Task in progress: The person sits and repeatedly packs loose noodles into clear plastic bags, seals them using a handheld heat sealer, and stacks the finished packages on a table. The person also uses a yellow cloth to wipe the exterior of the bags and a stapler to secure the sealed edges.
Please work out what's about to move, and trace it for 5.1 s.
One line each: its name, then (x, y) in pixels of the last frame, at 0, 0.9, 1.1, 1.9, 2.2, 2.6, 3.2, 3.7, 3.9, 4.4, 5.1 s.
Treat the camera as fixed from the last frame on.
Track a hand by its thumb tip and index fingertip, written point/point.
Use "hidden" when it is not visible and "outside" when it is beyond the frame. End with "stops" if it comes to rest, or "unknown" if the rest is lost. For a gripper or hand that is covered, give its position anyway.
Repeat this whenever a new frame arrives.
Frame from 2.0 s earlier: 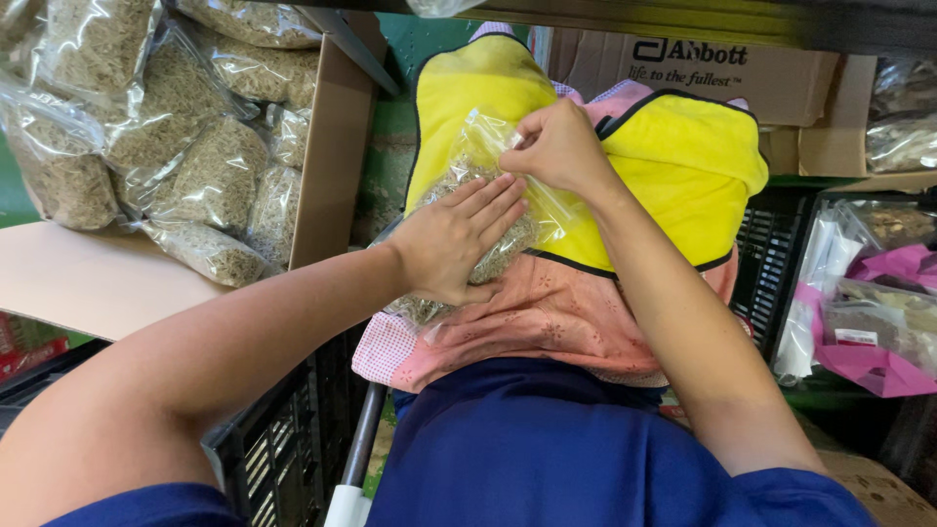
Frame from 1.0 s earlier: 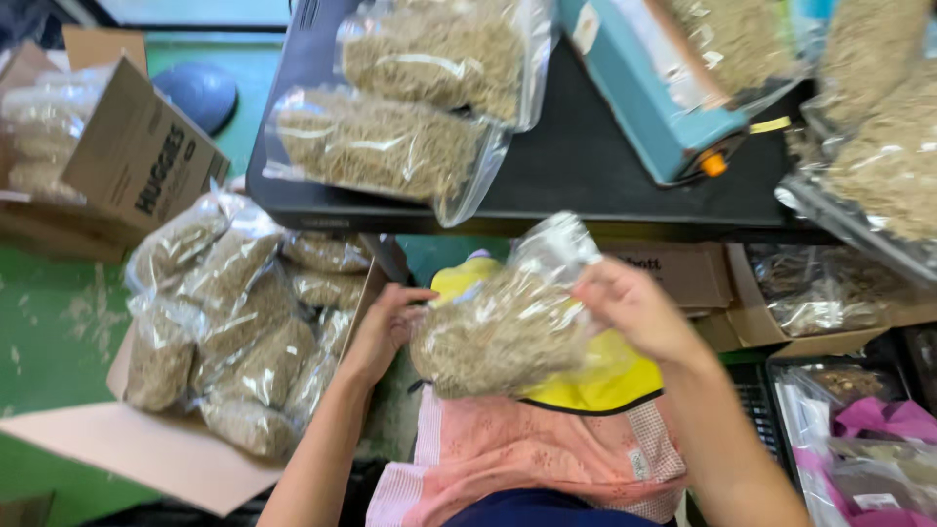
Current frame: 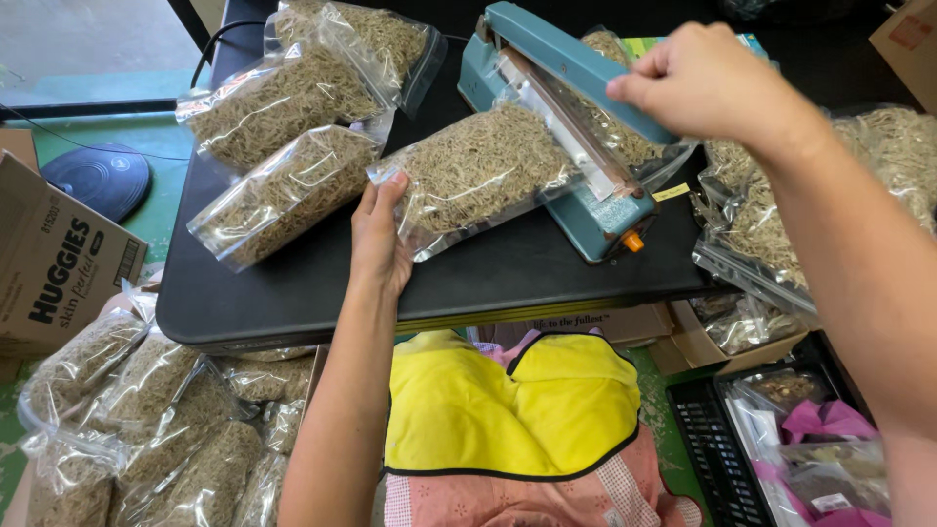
clear bag of noodles: (476, 173) (479, 177) (480, 179) (478, 181) (479, 182) (473, 185) (455, 193) (687, 247) (814, 161) (697, 142) (697, 142)
clear bag of noodles: (286, 195) (286, 195) (286, 195) (286, 195) (286, 195) (286, 195) (286, 195) (286, 195) (286, 195) (286, 195) (317, 222)
teal heat sealer: (559, 139) (561, 139) (562, 138) (557, 134) (559, 138) (552, 143) (545, 146) (540, 132) stops
left hand: (396, 179)/(402, 168) (403, 187)/(410, 174) (404, 187)/(411, 176) (400, 189)/(404, 174) (401, 190)/(404, 174) (392, 190)/(399, 176) (367, 213)/(371, 186) (539, 227)/(562, 199) (625, 239)/(630, 204) (505, 250)/(511, 230) (361, 315)/(322, 280)
right hand: (613, 87)/(632, 91) (617, 134)/(629, 149) (620, 134)/(630, 146) (619, 133)/(631, 153) (621, 130)/(631, 150) (606, 132)/(614, 149) (613, 79)/(609, 79) (783, 294)/(772, 256) (847, 240)/(859, 206) (695, 228)/(674, 234) (401, 161)/(391, 159)

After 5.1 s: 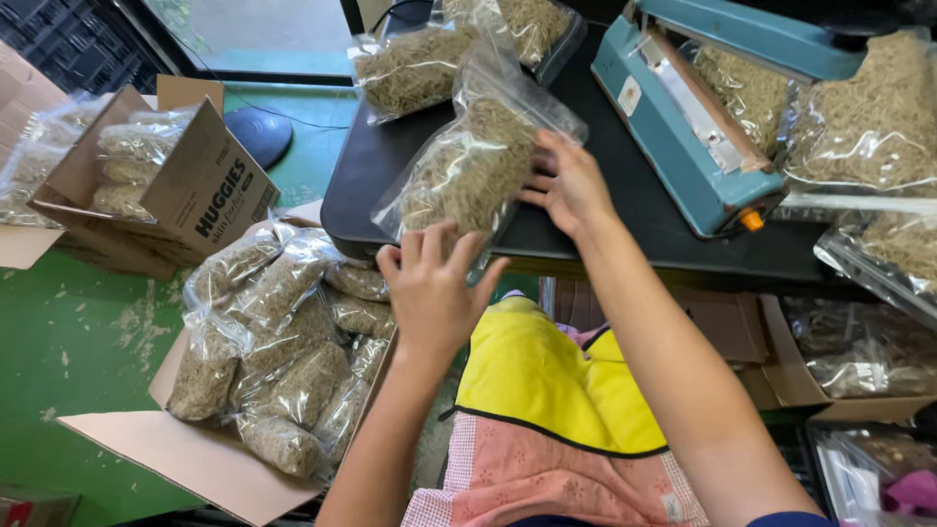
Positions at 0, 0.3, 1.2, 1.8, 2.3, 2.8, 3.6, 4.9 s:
clear bag of noodles: (471, 168) (509, 296) (506, 364) (516, 344) (632, 330) (670, 347) (521, 307) (515, 345)
yellow cloth with grey back: (553, 384) (553, 384) (553, 384) (553, 384) (553, 384) (600, 375) (532, 362) (536, 374)
left hand: (492, 254)/(470, 214) (476, 224)/(453, 167) (502, 295)/(487, 297) (496, 251)/(485, 255) (619, 269)/(607, 277) (654, 284)/(641, 293) (509, 240)/(502, 249) (514, 306)/(504, 293)
right hand: (546, 132)/(532, 132) (561, 222)/(550, 227) (515, 327)/(520, 310) (558, 354)/(566, 336) (744, 374)/(745, 367) (757, 401)/(755, 395) (513, 326)/(516, 298) (544, 315)/(531, 274)

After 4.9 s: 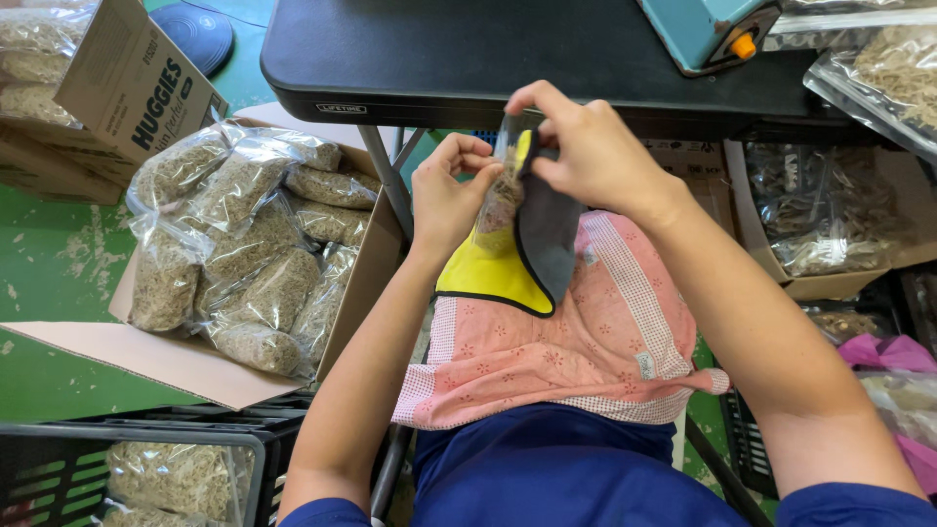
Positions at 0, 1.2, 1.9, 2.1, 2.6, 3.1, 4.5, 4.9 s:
clear bag of noodles: (499, 193) (496, 184) (528, 192) (561, 189) (505, 237) (502, 234) (494, 210) (504, 217)
yellow cloth with grey back: (520, 242) (518, 242) (520, 279) (521, 275) (533, 230) (533, 237) (534, 269) (547, 262)
left hand: (495, 167)/(485, 152) (475, 144)/(476, 144) (553, 121)/(551, 126) (594, 142)/(590, 145) (494, 184)/(502, 173) (500, 204)/(503, 189) (451, 181)/(448, 176) (458, 179)/(455, 175)
right hand: (527, 160)/(514, 108) (521, 171)/(498, 119) (518, 270)/(500, 229) (521, 277)/(501, 241) (514, 179)/(533, 131) (526, 184)/(504, 138) (562, 203)/(525, 169) (582, 203)/(547, 165)

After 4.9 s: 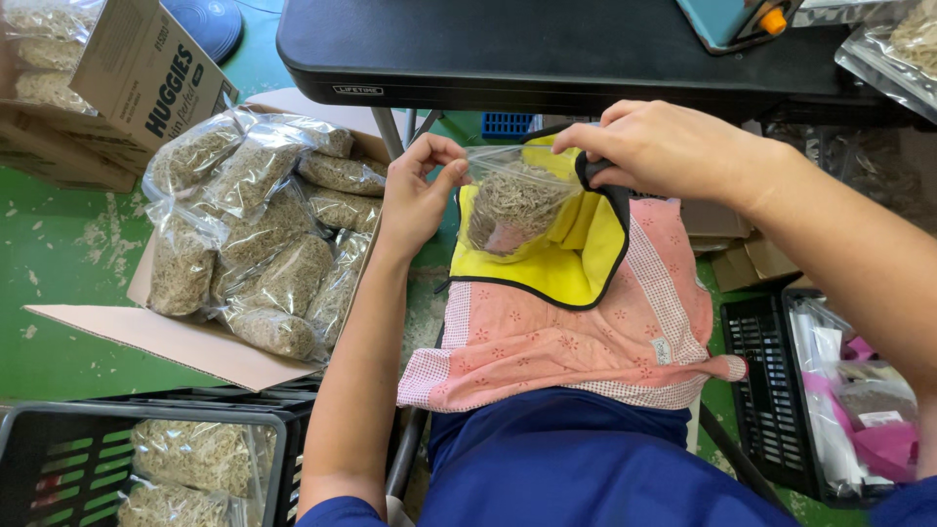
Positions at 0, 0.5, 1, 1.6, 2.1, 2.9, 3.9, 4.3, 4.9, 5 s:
clear bag of noodles: (512, 202) (534, 188) (519, 172) (491, 269) (493, 271) (491, 267) (497, 267) stops
yellow cloth with grey back: (553, 249) (590, 244) stops
left hand: (465, 163)/(462, 159) (486, 165)/(486, 156) (499, 198)/(506, 184) (539, 275)/(549, 255) (520, 316)/(538, 240) (518, 308)/(529, 254) (529, 295)/(540, 233) stops
right hand: (593, 186)/(557, 147) (651, 187)/(620, 96) (597, 146)/(567, 182) (545, 232)/(532, 237) (534, 231)/(527, 236) (454, 265)/(466, 254) (564, 252)/(570, 255) (552, 242)/(555, 245) (525, 223)/(530, 223) (516, 222)/(522, 218)

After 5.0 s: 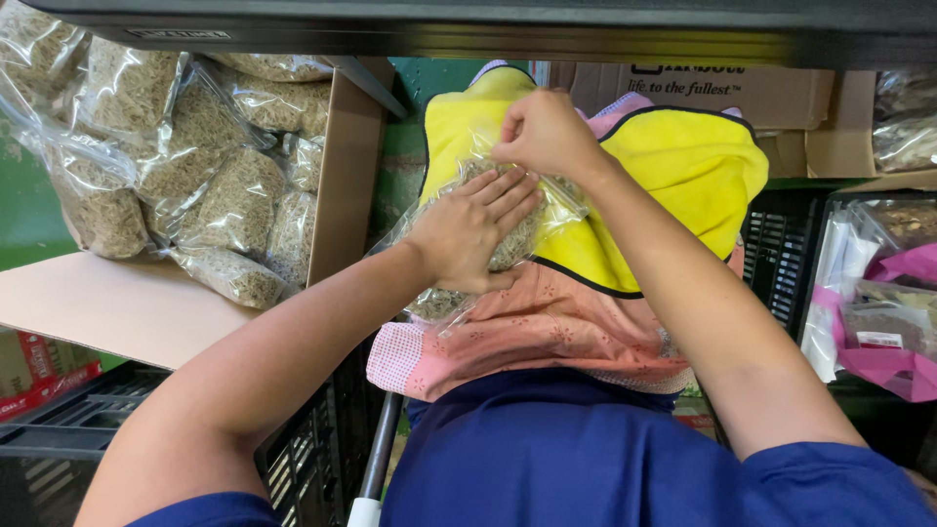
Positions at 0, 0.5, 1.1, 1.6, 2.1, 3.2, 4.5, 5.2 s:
clear bag of noodles: (480, 227) (475, 233) (629, 253) outside outside outside outside outside
left hand: (520, 276)/(533, 188) (517, 277)/(529, 192) (369, 271)/(451, 157) outside outside outside outside outside
right hand: (502, 150)/(510, 142) (477, 138)/(487, 123) outside unknown

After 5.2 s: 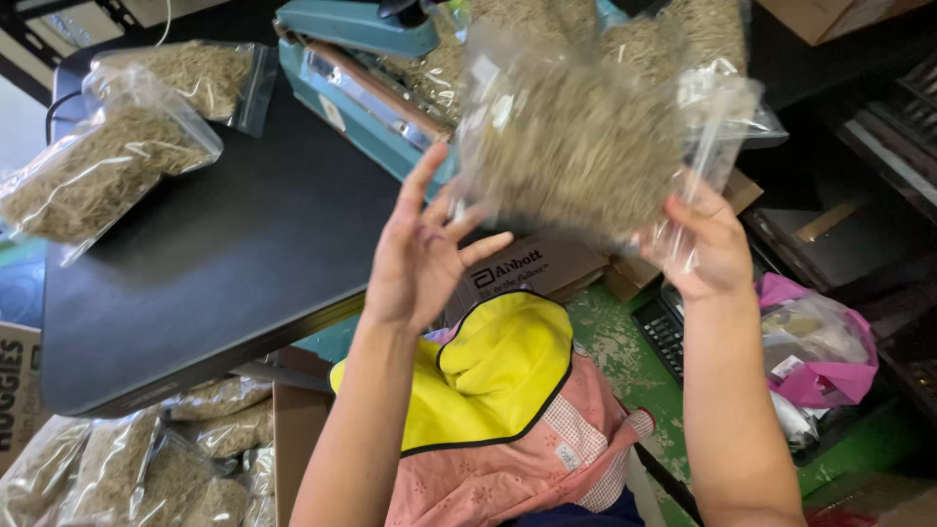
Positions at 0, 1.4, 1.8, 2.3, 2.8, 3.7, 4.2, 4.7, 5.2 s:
clear bag of noodles: (578, 146) (500, 37) (500, 37) hidden hidden hidden hidden hidden hidden
clear bag of noodles: (103, 173) (137, 175) (98, 157) (186, 358) (326, 440) (320, 436) (419, 345) (454, 336) (349, 394)
yellow cloth with grey back: (476, 373) (476, 373) (476, 373) (476, 373) (476, 373) (476, 373) (476, 373) (483, 339) (361, 404)
left hand: (411, 210)/(443, 146) (280, 211)/(230, 180) (191, 184)/(160, 170) (258, 374)/(23, 309) (298, 376)/(305, 368) (273, 326)/(276, 332) (375, 284)/(371, 300) (408, 272)/(401, 289) (310, 292)/(298, 303)
right hand: (675, 196)/(669, 170) (243, 136)/(255, 128) (234, 130)/(241, 135) (272, 191)/(291, 190) (339, 346)/(344, 339) (336, 412)/(339, 385) (553, 259)/(565, 246) (612, 237)/(601, 228) (343, 425)/(342, 408)

